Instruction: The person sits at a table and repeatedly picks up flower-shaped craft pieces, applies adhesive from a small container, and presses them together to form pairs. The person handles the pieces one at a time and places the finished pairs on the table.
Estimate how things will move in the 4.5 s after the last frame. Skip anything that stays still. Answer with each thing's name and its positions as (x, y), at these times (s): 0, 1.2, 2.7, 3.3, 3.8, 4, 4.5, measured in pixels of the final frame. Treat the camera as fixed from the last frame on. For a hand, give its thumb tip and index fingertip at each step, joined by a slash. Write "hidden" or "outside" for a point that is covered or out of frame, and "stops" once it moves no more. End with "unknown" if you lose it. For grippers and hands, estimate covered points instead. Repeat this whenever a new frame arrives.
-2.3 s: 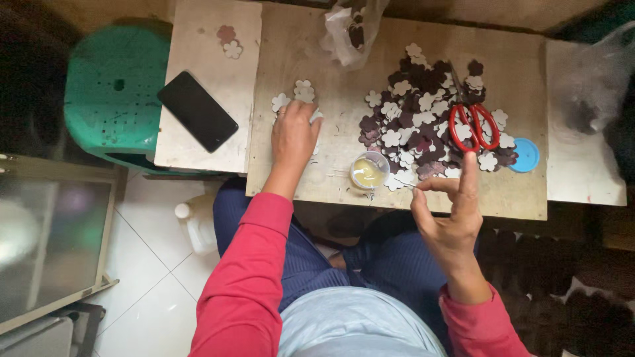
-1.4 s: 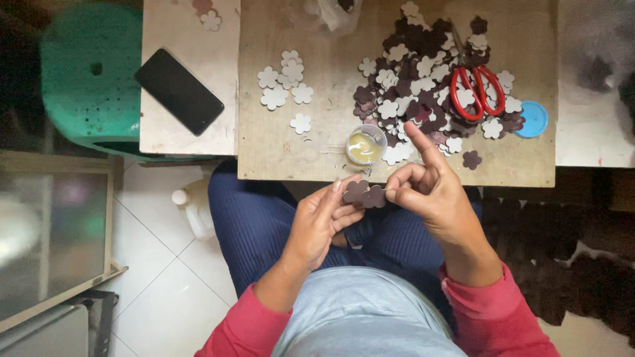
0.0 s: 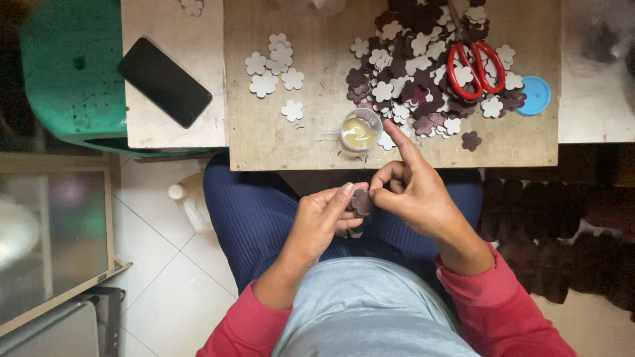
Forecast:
maroon and white flower piece: (362, 201) (364, 189) (362, 185) (347, 176) (346, 174) (349, 175) (363, 187)
left hand: (347, 187)/(366, 187) (363, 195)/(359, 179) (363, 192)/(351, 166) (346, 179)/(330, 159) (346, 178)/(329, 157) (349, 179)/(333, 159) (349, 184)/(344, 167)
right hand: (375, 195)/(386, 125) (378, 189)/(404, 127) (381, 186)/(399, 135) (398, 169)/(414, 127) (399, 168)/(414, 127) (396, 169)/(414, 125) (378, 184)/(390, 132)

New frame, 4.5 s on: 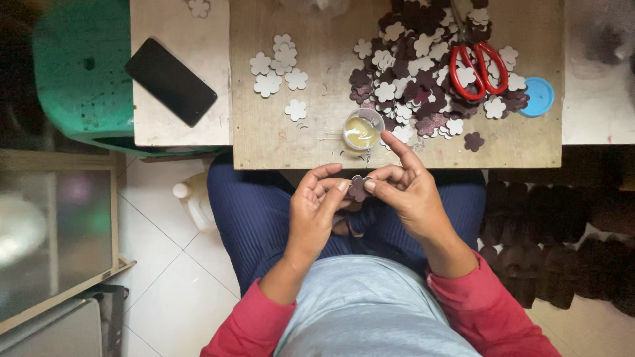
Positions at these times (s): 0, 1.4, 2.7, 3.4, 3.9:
maroon and white flower piece: (357, 188) (250, 121) (258, 125) stops
maroon and white flower piece: hidden hidden (377, 183) (372, 185) (372, 195)
left hand: (343, 186)/(339, 168) (265, 117)/(244, 93) (367, 184)/(365, 154) (361, 184)/(355, 155) (363, 191)/(363, 166)
right hand: (372, 185)/(385, 135) (407, 144)/(427, 106) (397, 201)/(384, 183) (390, 208)/(376, 191) (385, 197)/(402, 164)

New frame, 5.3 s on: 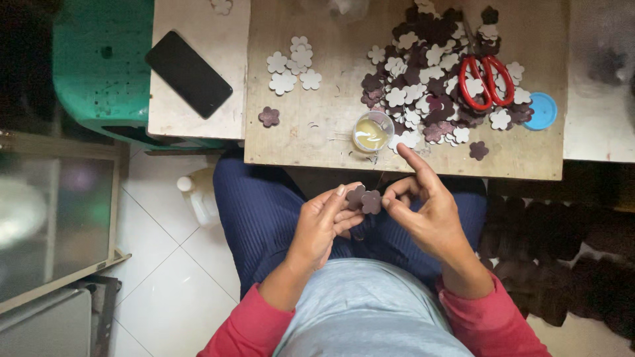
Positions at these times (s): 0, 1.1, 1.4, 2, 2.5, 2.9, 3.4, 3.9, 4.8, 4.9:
maroon and white flower piece: (371, 201) (370, 200) (366, 199) (366, 198) (365, 198) (365, 201) (367, 201) (303, 143) hidden hidden
left hand: (339, 189)/(360, 186) (364, 201)/(370, 190) (365, 200)/(367, 188) (364, 199)/(367, 188) (364, 199)/(368, 189) (350, 190)/(366, 191) (364, 202)/(366, 191) (302, 144)/(291, 125) (324, 168)/(302, 135) (326, 166)/(303, 136)
right hand: (387, 202)/(402, 147) (386, 201)/(404, 145) (384, 202)/(404, 146) (378, 202)/(395, 150) (378, 202)/(395, 150) (378, 201)/(393, 151) (378, 204)/(392, 153) (403, 185)/(423, 143) (419, 177)/(446, 135) (423, 170)/(454, 127)

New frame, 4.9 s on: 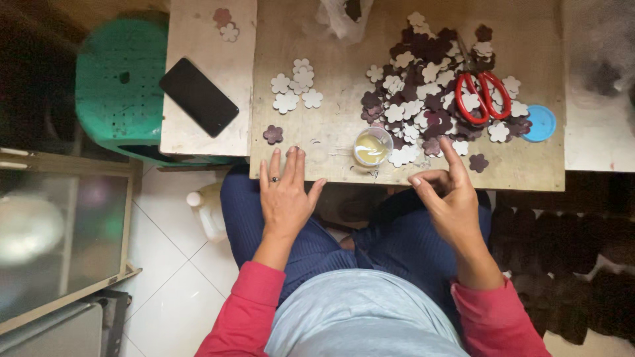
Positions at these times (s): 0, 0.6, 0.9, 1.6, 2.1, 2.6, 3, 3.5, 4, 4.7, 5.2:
maroon and white flower piece: hidden hidden hidden (345, 182) (338, 178) (341, 179) (352, 184) (359, 190) (358, 192) (379, 183) (378, 185)
left hand: (323, 179)/(300, 151) (343, 137)/(334, 142) (360, 164)/(359, 155) (343, 181)/(344, 176) (335, 177)/(337, 170) (336, 180)/(338, 169) (343, 185)/(344, 170) (348, 191)/(351, 173) (346, 192)/(348, 173) (300, 115)/(300, 111) (284, 97)/(282, 89)
right hand: (416, 181)/(444, 140) (409, 115)/(442, 68) (443, 117)/(487, 79) (359, 172)/(371, 148) (362, 175)/(376, 151) (369, 189)/(388, 182) (398, 205)/(391, 186) (376, 207)/(363, 189) (404, 195)/(397, 173) (393, 189)/(417, 151) (392, 192)/(418, 150)

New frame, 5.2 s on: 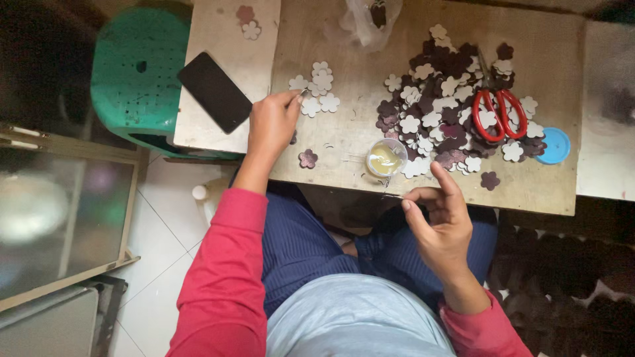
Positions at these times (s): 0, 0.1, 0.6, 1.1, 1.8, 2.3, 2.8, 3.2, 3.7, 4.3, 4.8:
maroon and white flower piece: (392, 196) (390, 202) (376, 217) (371, 231) (373, 226) (369, 218) (370, 217) (371, 218) (370, 220) (360, 203) (329, 173)
maroon and white flower piece: (303, 94) (315, 109) (365, 209) (365, 229) hidden hidden hidden hidden hidden hidden hidden
left hand: (302, 98)/(300, 90) (308, 112)/(309, 106) (355, 206)/(368, 194) (354, 208)/(372, 213) (368, 224)/(375, 212) (364, 218)/(368, 202) (365, 219)/(367, 204) (366, 219)/(369, 205) (364, 215)/(366, 201) (357, 211)/(355, 191) (313, 126)/(304, 117)
right hand: (405, 204)/(436, 164) (404, 205)/(434, 161) (390, 217)/(411, 167) (385, 228)/(396, 173) (383, 225)/(398, 173) (386, 227)/(406, 174) (380, 225)/(398, 175) (380, 227)/(399, 174) (380, 227)/(395, 175) (385, 218)/(410, 168) (445, 178)/(481, 148)

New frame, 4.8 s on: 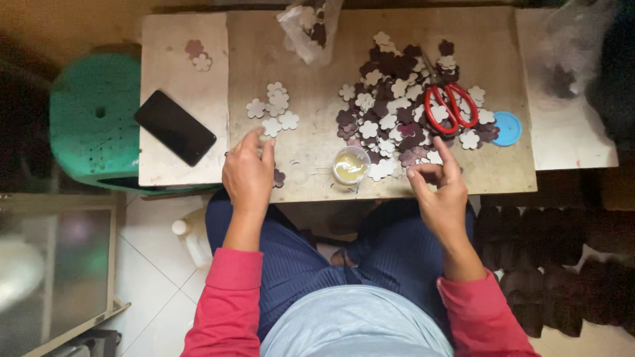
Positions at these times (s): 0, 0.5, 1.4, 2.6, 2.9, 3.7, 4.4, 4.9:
maroon and white flower piece: (299, 185) (265, 162) stops
maroon and white flower piece: hidden hidden (355, 205) (342, 212) (342, 211) (330, 209) (328, 205) (341, 210)
left hand: (274, 142)/(264, 136) (330, 188)/(318, 204) (346, 205)/(351, 196) (335, 211)/(335, 191) (333, 210)/(333, 192) (321, 207)/(325, 194) (320, 205)/(322, 192) (332, 211)/(327, 189)
right hand: (411, 172)/(439, 138) (385, 153)/(403, 110) (368, 223)/(370, 195) (364, 221)/(351, 205) (369, 217)/(356, 201) (342, 190)/(353, 166) (341, 199)/(360, 180) (367, 228)/(355, 214)

